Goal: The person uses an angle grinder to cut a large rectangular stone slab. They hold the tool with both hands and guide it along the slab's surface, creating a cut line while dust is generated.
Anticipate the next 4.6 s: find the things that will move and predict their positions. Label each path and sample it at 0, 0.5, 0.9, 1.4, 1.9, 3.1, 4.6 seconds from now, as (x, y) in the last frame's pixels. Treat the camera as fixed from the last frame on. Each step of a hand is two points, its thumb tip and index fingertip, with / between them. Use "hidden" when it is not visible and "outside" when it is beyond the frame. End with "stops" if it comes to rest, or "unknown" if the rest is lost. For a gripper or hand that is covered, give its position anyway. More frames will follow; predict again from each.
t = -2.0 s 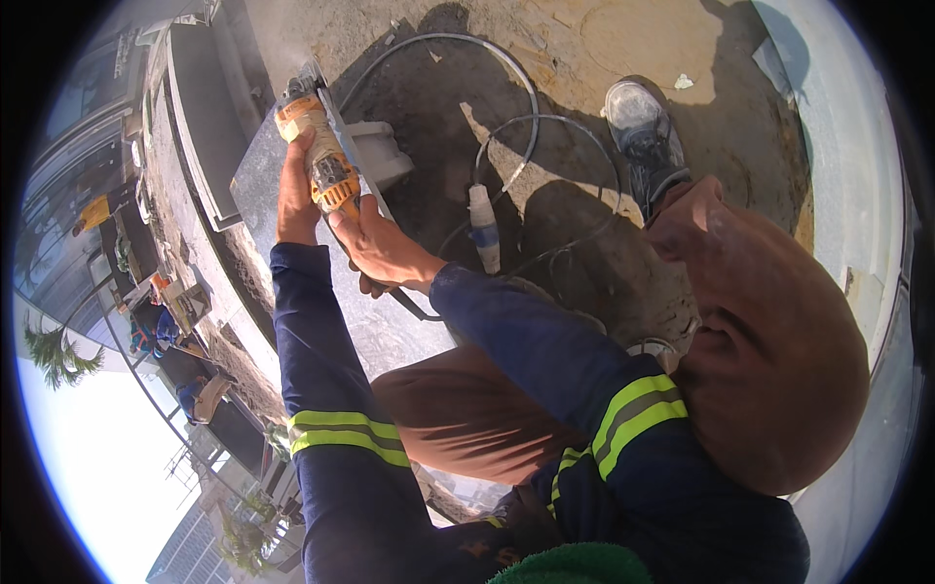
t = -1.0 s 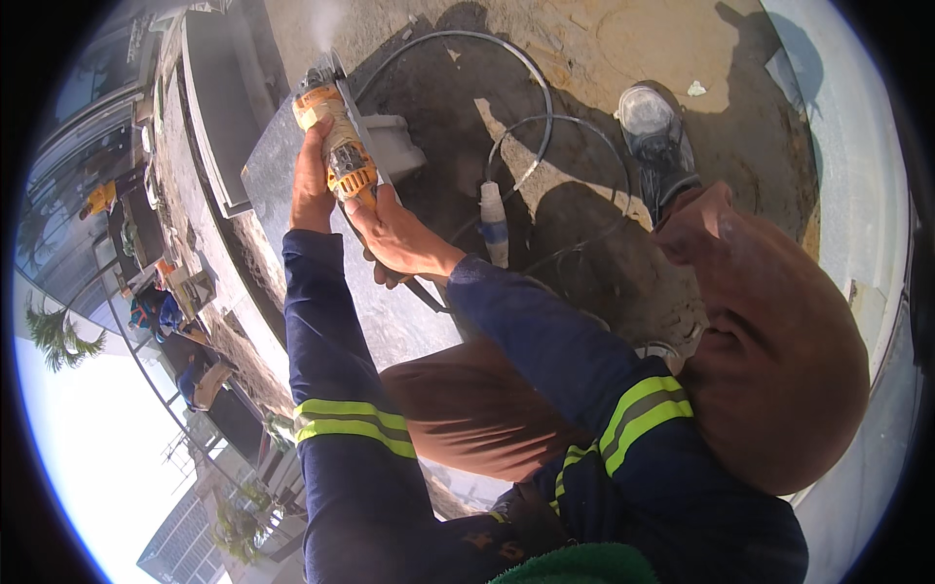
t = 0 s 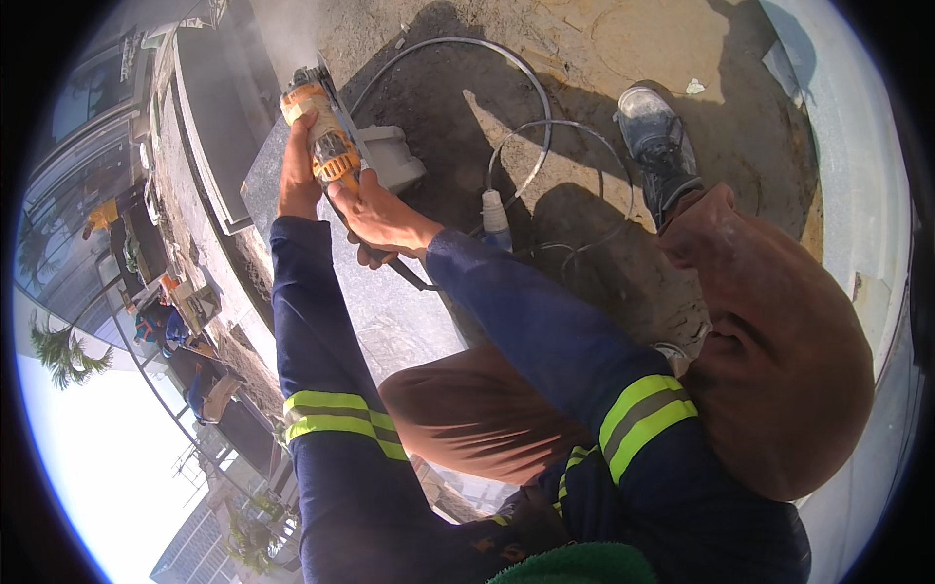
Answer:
right hand: (335, 208)/(342, 205) (352, 234)/(355, 212) (359, 235)/(364, 212) (344, 233)/(341, 219) (340, 229)/(353, 222) (339, 212)/(332, 220) (347, 230)/(348, 212)

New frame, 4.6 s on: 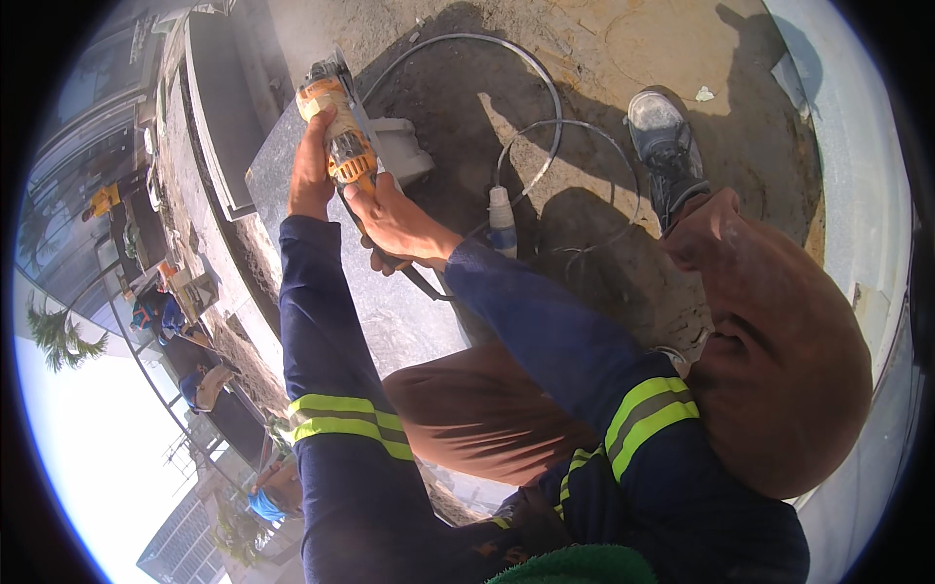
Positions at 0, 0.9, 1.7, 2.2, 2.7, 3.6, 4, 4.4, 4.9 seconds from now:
right hand: (357, 224)/(359, 206) (347, 226)/(361, 212) (361, 187)/(356, 222) (355, 220)/(363, 205) (356, 242)/(361, 229) (354, 225)/(369, 207) (352, 196)/(369, 205) (345, 194)/(361, 202) (351, 207)/(366, 202)

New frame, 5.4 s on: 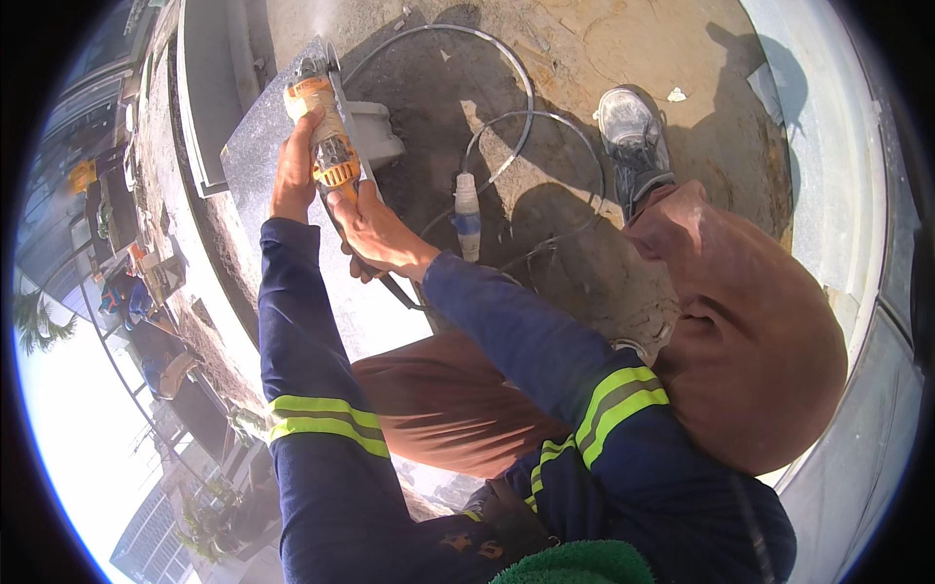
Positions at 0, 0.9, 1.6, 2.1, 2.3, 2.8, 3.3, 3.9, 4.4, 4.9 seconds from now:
right hand: (337, 216)/(337, 218) (337, 212)/(344, 203) (331, 187)/(349, 201) (331, 188)/(349, 203) (331, 196)/(349, 203) (337, 204)/(343, 207) (331, 197)/(354, 206) (337, 210)/(355, 207) (332, 207)/(346, 198) (327, 199)/(346, 196)

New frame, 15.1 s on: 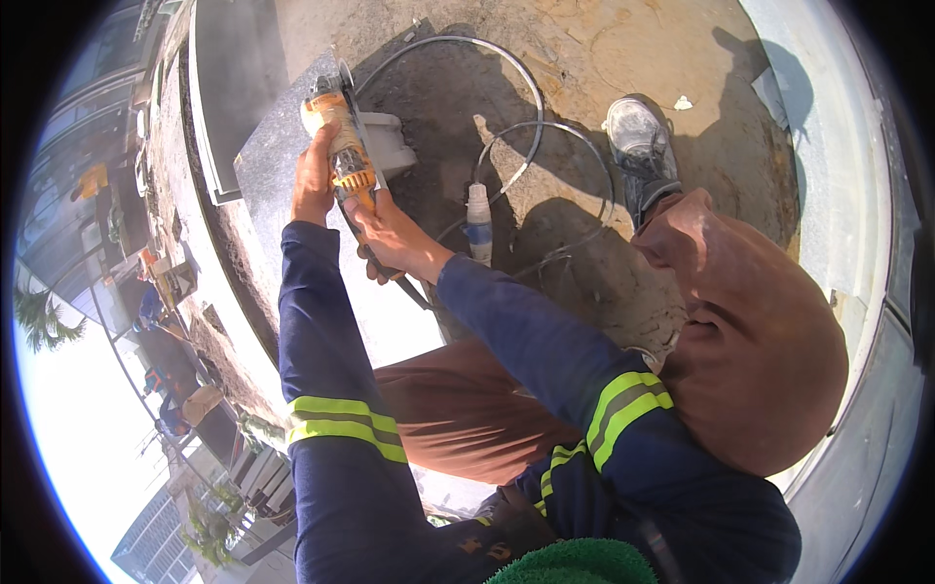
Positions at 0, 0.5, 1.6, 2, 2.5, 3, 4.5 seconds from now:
right hand: (346, 199)/(366, 213) (348, 204)/(366, 219) (349, 212)/(367, 233) (350, 211)/(368, 228) (351, 208)/(366, 222) (347, 199)/(362, 214) (352, 210)/(365, 221)

